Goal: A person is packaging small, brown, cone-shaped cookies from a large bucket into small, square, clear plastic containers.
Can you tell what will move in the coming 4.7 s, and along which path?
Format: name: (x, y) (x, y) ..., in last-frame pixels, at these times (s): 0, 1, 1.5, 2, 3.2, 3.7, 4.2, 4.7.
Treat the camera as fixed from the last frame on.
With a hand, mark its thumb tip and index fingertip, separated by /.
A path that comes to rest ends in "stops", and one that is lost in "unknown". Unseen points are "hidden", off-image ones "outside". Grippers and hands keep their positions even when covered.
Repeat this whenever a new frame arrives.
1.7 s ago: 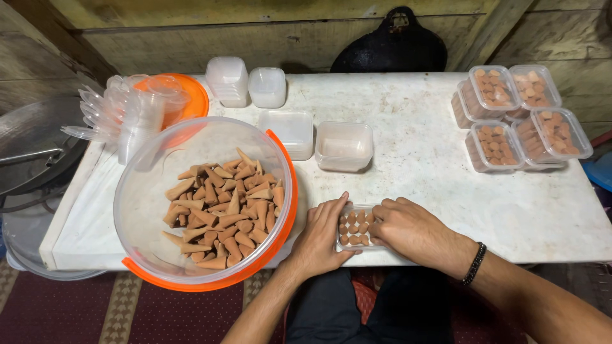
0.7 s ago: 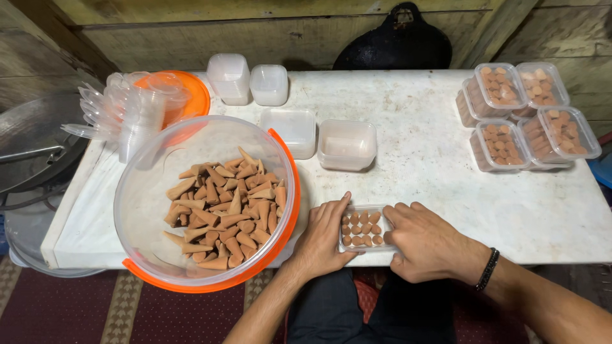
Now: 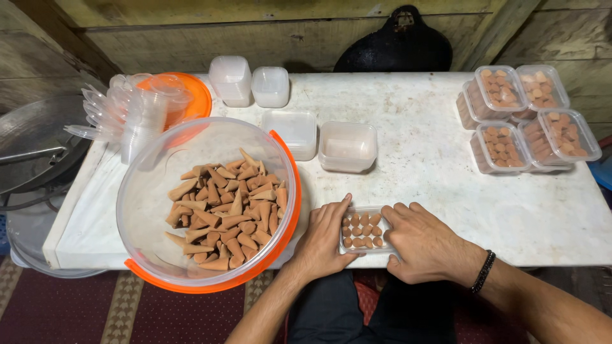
brown cone-shaped cookie: hidden hidden hidden hidden hidden (275, 197) (413, 227) (405, 215)
left hand: (365, 252)/(350, 197) (369, 262)/(350, 199) (348, 332)/(344, 284) (171, 206)/(181, 187) (202, 175)/(203, 173) (254, 210)/(242, 207) (396, 228)/(397, 223) (393, 242)/(386, 208)
right hand: (388, 260)/(402, 249) (403, 258)/(407, 247) (360, 207)/(342, 197) (227, 168)/(213, 164) (224, 150)/(205, 142) (313, 190)/(310, 171) (428, 229)/(425, 225) (414, 218)/(408, 210)

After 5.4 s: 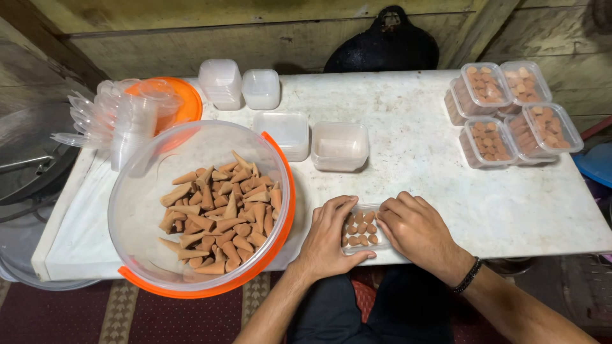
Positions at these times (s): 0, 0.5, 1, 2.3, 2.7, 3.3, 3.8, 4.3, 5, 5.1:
left hand: (373, 255)/(358, 199) (374, 255)/(358, 198) (374, 256)/(358, 199) (179, 239)/(185, 231) (188, 197)/(189, 191) (205, 204)/(201, 175) (208, 210)/(204, 177) (208, 208)/(201, 192) (278, 203)/(265, 187) (314, 213)/(305, 204)
right hand: (381, 222)/(386, 221) (381, 221)/(384, 219) (382, 219)/(385, 212) (253, 173)/(227, 179) (237, 163)/(193, 169) (240, 166)/(195, 170) (241, 170)/(198, 174) (237, 169)/(197, 173) (322, 189)/(304, 175) (340, 201)/(324, 178)

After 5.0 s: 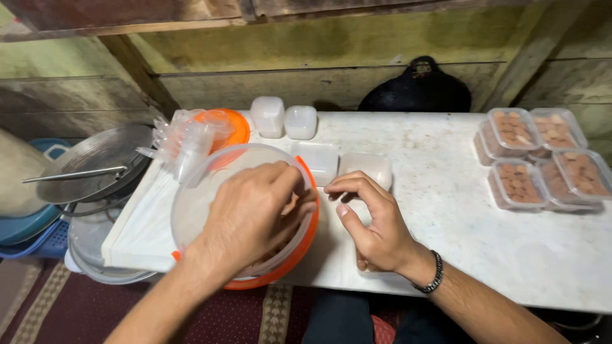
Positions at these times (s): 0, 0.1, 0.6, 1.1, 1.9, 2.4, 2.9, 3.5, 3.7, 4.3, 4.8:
brown cone-shaped cookie: hidden (340, 205) (421, 242) (423, 246) hidden hidden hidden (402, 252) (401, 254) hidden hidden
left hand: (304, 211)/(295, 196) (333, 222)/(326, 212) (425, 252)/(407, 246) (415, 253)/(411, 247) (391, 284)/(371, 221) (390, 286)/(371, 222) (390, 283)/(372, 224) (389, 277)/(374, 224) stops
right hand: (342, 203)/(327, 189) (357, 215)/(345, 194) (427, 246)/(418, 230) (435, 249)/(423, 238) (415, 249)/(413, 246) (401, 256)/(406, 256) (400, 257)/(404, 257) (403, 257)/(414, 258) (404, 256)/(416, 263) (403, 262)/(412, 269) (402, 255)/(410, 258)

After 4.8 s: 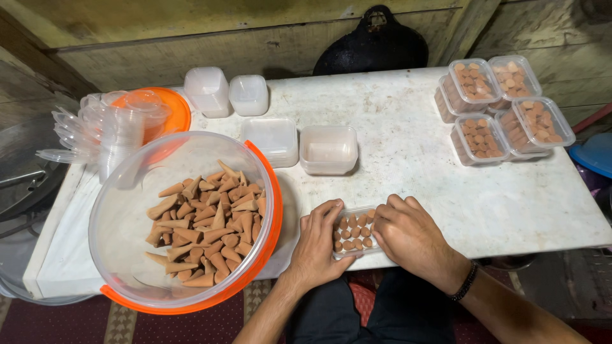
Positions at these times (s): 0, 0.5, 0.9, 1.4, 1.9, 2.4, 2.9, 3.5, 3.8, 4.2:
left hand: (363, 253)/(342, 203) (362, 254)/(343, 204) (363, 254)/(342, 203) (364, 258)/(341, 204) (363, 262)/(340, 207) (225, 297)/(232, 266) (175, 206)/(176, 201) (225, 183)/(223, 181) (231, 185)/(227, 180) (216, 187)/(214, 188)
right hand: (375, 230)/(382, 231) (375, 228)/(381, 232) (374, 228)/(380, 226) (379, 229)/(386, 220) (388, 218)/(389, 208) (255, 198)/(240, 193) (210, 168)/(170, 157) (218, 161)/(184, 145) stops

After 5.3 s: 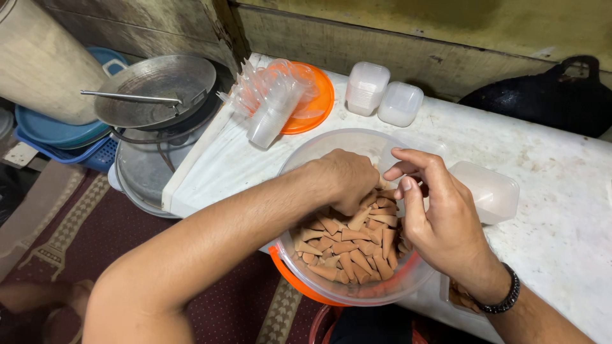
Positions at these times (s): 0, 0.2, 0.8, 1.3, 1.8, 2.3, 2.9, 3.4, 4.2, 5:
brown cone-shaped cookie: hidden hidden hidden hidden hidden hidden outside (562, 324) (510, 312) hidden
left hand: (354, 209)/(353, 197) (362, 199)/(352, 190) (361, 204)/(350, 189) (353, 201)/(347, 192) (343, 244)/(359, 214) (362, 238)/(359, 228) (514, 330)/(529, 336) outside/(567, 304) (489, 335)/(496, 266) (492, 331)/(497, 267)
right hand: (413, 180)/(394, 155) (412, 179)/(393, 155) (411, 179)/(394, 156) (408, 183)/(396, 157) (406, 183)/(395, 156) (442, 176)/(447, 160) (552, 343)/(539, 322) (574, 331)/(569, 313) (520, 322)/(509, 308) (509, 311)/(509, 319)

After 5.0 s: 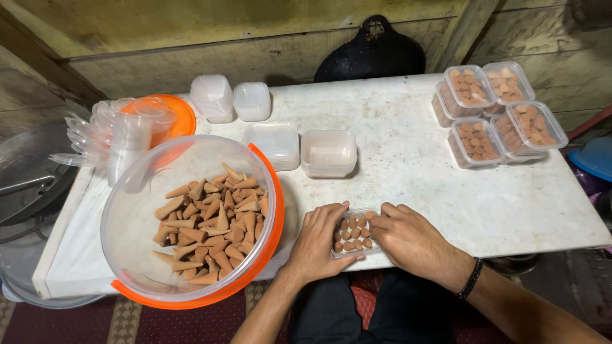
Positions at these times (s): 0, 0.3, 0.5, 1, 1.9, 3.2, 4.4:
left hand: (364, 258)/(349, 204) (364, 258)/(348, 203) (364, 257)/(348, 204) (365, 257)/(348, 204) (365, 259)/(347, 203) (281, 305)/(276, 260) (173, 209)/(180, 208)
right hand: (381, 235)/(382, 241) (378, 238)/(384, 243) (376, 237)/(382, 243) (377, 240)/(379, 237) (383, 235)/(385, 229) (301, 215)/(291, 210) (227, 162)/(186, 153)

